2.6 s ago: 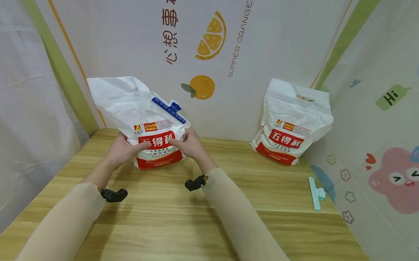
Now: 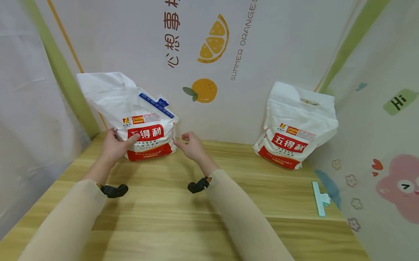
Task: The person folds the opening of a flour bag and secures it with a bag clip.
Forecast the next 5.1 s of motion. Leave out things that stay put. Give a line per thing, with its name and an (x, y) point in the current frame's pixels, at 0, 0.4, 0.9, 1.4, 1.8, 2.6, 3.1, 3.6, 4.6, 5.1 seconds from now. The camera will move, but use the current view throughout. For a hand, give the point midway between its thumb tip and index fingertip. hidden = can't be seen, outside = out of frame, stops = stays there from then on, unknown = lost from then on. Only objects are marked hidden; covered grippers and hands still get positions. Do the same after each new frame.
white flour bag with red label: (296, 127) (296, 127) (296, 127) (296, 127) (296, 127) (296, 127) (297, 127) (297, 127) (286, 133) (273, 135)
left hand: (125, 130) (137, 155) (180, 151) (222, 150) (249, 143) (260, 130) (268, 132) (268, 130) (259, 141) (257, 149)
right hand: (175, 139) (188, 139) (216, 145) (274, 143) (312, 144) (303, 139) (302, 140) (301, 140) (289, 146) (275, 155)

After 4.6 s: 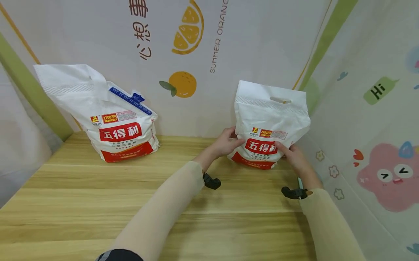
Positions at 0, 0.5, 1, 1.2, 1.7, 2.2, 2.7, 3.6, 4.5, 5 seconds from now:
white flour bag with red label: (269, 126) (256, 129) (244, 132) (237, 133) (218, 139) (202, 145) (194, 149) stops
left hand: (243, 136) (239, 145) (228, 148) (221, 150) (202, 155) (187, 161) (178, 166) (174, 167) stops
right hand: (273, 140) (259, 149) (250, 152) (243, 152) (228, 156) (216, 162) (209, 167) stops

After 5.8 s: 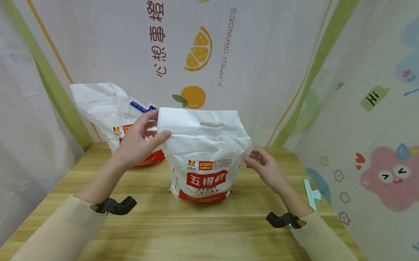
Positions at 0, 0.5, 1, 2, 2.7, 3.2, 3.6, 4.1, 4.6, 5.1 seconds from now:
left hand: (164, 121) (213, 102) (228, 121) (224, 120) (221, 123) (222, 127) (229, 138) (227, 138) (225, 141) (221, 138)
right hand: (242, 155) (241, 148) (235, 147) (240, 154) (236, 151) (248, 153) (238, 152) (232, 145) (227, 145) (222, 145)

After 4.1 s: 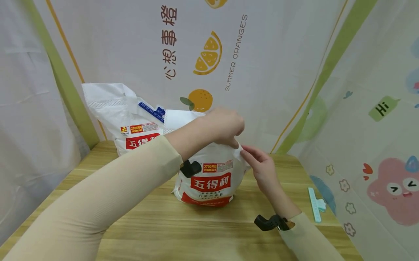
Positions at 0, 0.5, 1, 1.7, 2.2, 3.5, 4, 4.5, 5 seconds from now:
left hand: (233, 142) (231, 145) (227, 142) (227, 140) (225, 142) (223, 144) stops
right hand: (238, 150) (232, 149) (228, 150) (227, 146) (228, 148) (230, 159) (222, 158) (220, 153) (225, 158)

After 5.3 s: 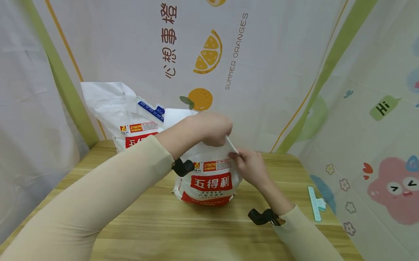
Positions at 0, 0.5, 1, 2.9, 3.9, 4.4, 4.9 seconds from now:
mint green bag clip: (316, 204) (316, 204) (316, 204) hidden hidden (316, 171) (309, 163)
left hand: (219, 142) (220, 144) (219, 140) (219, 139) (219, 137) (213, 136) (212, 137)
right hand: (226, 158) (237, 165) (238, 167) unknown

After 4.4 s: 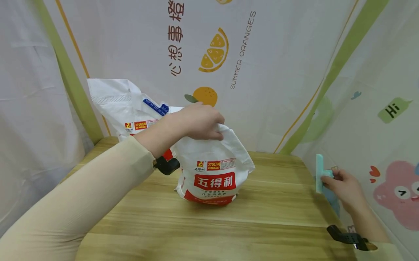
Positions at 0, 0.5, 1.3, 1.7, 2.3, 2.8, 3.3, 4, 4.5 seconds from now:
mint green bag clip: (321, 173) (315, 165) (306, 160) (301, 160) (281, 149) (258, 141) (240, 145) (236, 146) (235, 146)
right hand: (322, 175) (318, 167) (309, 162) (305, 154) (286, 143) (262, 137) (245, 141) (240, 142) (238, 142)

